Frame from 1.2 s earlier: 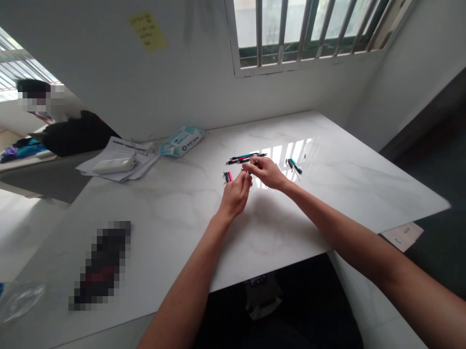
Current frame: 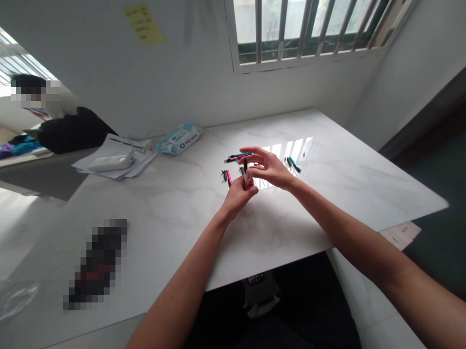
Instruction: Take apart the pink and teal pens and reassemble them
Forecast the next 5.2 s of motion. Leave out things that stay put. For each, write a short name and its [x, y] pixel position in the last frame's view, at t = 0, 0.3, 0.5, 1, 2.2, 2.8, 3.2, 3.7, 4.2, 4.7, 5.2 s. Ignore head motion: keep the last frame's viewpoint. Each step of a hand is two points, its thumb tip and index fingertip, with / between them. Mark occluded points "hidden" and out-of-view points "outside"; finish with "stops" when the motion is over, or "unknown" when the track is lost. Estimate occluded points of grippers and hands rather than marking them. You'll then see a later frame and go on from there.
silver-gray pen barrel: [245, 177] [245, 178] [246, 178] [245, 179] [241, 175] [242, 175] [239, 173] [242, 178] [234, 175] [222, 173] [226, 172]
black pen grip section: [245, 165] [245, 165] [245, 165] [245, 161] [305, 152] [303, 155] stops
thin pen ink refill: hidden hidden hidden hidden [242, 162] [243, 163] [238, 160] [242, 168] [260, 145] [260, 189] [313, 163]
left hand: [257, 191]/[244, 188] [256, 191]/[244, 188] [256, 191]/[244, 188] [256, 192]/[245, 188] [255, 187]/[240, 185] [256, 187]/[241, 184] [255, 184]/[240, 183] [257, 188]/[247, 185] [251, 175]/[243, 179] [243, 167]/[238, 166] [248, 170]/[243, 173]
right hand: [245, 173]/[240, 155] [246, 172]/[238, 154] [246, 171]/[239, 153] [246, 166]/[243, 151] [308, 156]/[305, 152] [305, 158]/[301, 153] [296, 149]/[298, 145] [245, 174]/[243, 170] [255, 155]/[255, 154] [256, 185]/[254, 184] [311, 156]/[310, 156]

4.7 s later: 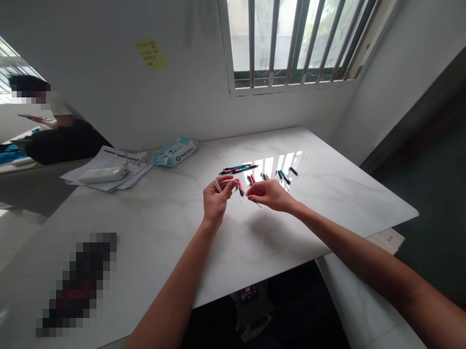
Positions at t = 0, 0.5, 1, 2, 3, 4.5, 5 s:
silver-gray pen barrel: [218, 186] [222, 185] [225, 186] [234, 192] [235, 187] [255, 185] [267, 188]
thin pen ink refill: [253, 201] [303, 176] stops
left hand: [238, 180]/[233, 180] [242, 183]/[237, 186] [243, 183]/[238, 185] [256, 188]/[248, 185] [251, 185]/[246, 177] [253, 190]/[248, 188] [264, 200]/[261, 195]
right hand: [249, 198]/[248, 197] [301, 170]/[300, 170] [299, 171]/[297, 171] [266, 195]/[262, 179] [266, 180]/[262, 173] [259, 182]/[261, 180] [289, 163]/[289, 161]

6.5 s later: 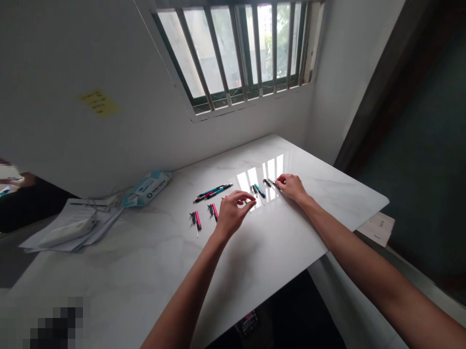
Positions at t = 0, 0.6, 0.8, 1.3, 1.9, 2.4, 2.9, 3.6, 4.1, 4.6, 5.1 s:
teal pen barrel: hidden hidden hidden hidden [181, 213] [201, 222] [198, 224] [200, 226] [202, 222] stops
black pen grip section: hidden hidden hidden hidden [187, 206] [209, 216] [205, 217] [206, 218] [205, 212] [209, 211] [204, 215]
left hand: [256, 201]/[256, 202] [268, 187]/[272, 186] [263, 185]/[266, 182] [223, 190]/[225, 188] [184, 211]/[185, 206] [208, 220]/[208, 218] [208, 218]/[211, 215] [211, 218]/[211, 221] [209, 219]/[208, 214] [210, 219]/[210, 214] [212, 220]/[210, 225]
right hand: [277, 182]/[276, 183] [274, 181]/[274, 184] [274, 181]/[273, 183] [274, 180]/[274, 182] [278, 177]/[280, 178] [210, 199]/[230, 209] [203, 212]/[213, 213] [203, 214]/[208, 205] [267, 206]/[263, 201] [246, 214]/[245, 206] [199, 220]/[214, 218]

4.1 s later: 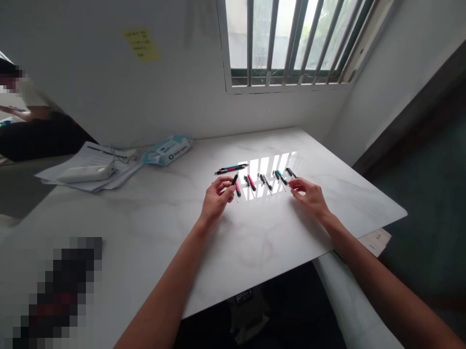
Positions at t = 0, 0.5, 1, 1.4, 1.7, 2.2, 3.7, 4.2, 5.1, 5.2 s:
teal pen barrel: [229, 188] [232, 188] [230, 187] [239, 197] [240, 198] [239, 198] [243, 199] [242, 199] [235, 191] [230, 190]
black pen grip section: [234, 179] [239, 179] [233, 182] [239, 179] [238, 179] [239, 179] [268, 159] [291, 194] stops
thin pen ink refill: hidden hidden hidden hidden hidden hidden [245, 182] [244, 181] [264, 170] [256, 186]
left hand: [238, 187]/[235, 182] [239, 186]/[237, 183] [241, 188]/[235, 193] [245, 191]/[239, 188] [244, 190]/[240, 187] [244, 190]/[240, 188] [247, 194]/[243, 191] [246, 194]/[242, 190] [241, 193]/[241, 193] [240, 190]/[239, 191]
right hand: [291, 189]/[287, 184] [272, 190]/[271, 183] [232, 183]/[242, 187] [234, 186]/[233, 174] [236, 185]/[233, 172] [236, 186]/[233, 172] [268, 162]/[269, 151] [291, 196]/[289, 193] [256, 176]/[255, 176] [254, 183]/[253, 182]

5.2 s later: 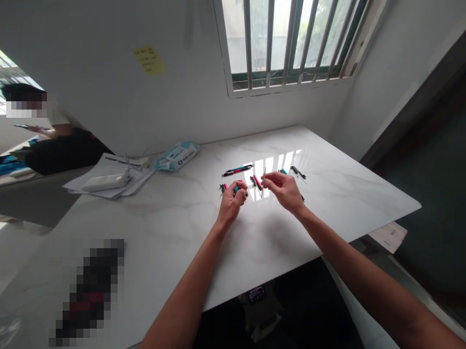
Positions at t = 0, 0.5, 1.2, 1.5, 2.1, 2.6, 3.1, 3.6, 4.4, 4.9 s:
teal pen barrel: [237, 190] [230, 190] [276, 195] [288, 188] [265, 197] [242, 206] [239, 192] [255, 189] [311, 192] [310, 193]
thin pen ink refill: [263, 184] [262, 199] [309, 200] [307, 200] [308, 203] [310, 205] [310, 205] [310, 205] [310, 205] hidden
left hand: [248, 189]/[247, 190] [248, 187]/[244, 188] [283, 201]/[282, 200] [293, 193]/[291, 191] [297, 196]/[296, 197] [245, 187]/[248, 185] [235, 188]/[230, 189] [257, 199]/[253, 194] [280, 211]/[281, 212] [298, 201]/[302, 199]
right hand: [261, 181]/[260, 181] [266, 204]/[264, 200] [311, 193]/[305, 193] [310, 194]/[303, 194] [308, 196]/[301, 195] [312, 192]/[304, 191] [245, 201]/[246, 196] [253, 178]/[254, 178] [315, 195]/[313, 195] [312, 195]/[307, 189]

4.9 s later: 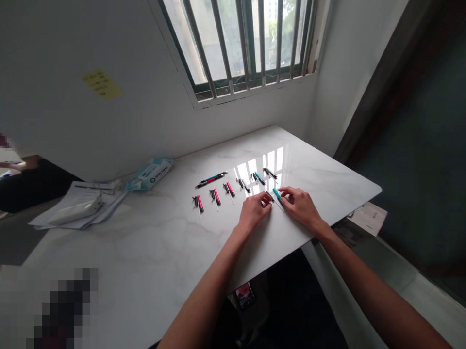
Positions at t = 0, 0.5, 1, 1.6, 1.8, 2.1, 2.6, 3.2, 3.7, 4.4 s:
pink pen with black grip: [211, 180] [211, 180] [211, 179] [204, 177] [196, 191] [204, 212] stops
left hand: [269, 205]/[273, 203] [267, 202]/[267, 199] [210, 183]/[212, 181] [205, 179]/[206, 177] [196, 196]/[199, 190] [206, 213]/[207, 210] [208, 214]/[211, 215] [206, 213]/[210, 212] [206, 213]/[213, 212] [206, 212]/[212, 215]
right hand: [282, 198]/[277, 192] [281, 196]/[273, 193] [283, 195]/[277, 192] [283, 195]/[279, 195] [283, 195]/[281, 194] [256, 201]/[269, 209] [203, 199]/[222, 207] [204, 205]/[207, 198] [240, 194]/[239, 191] [206, 209]/[228, 209]

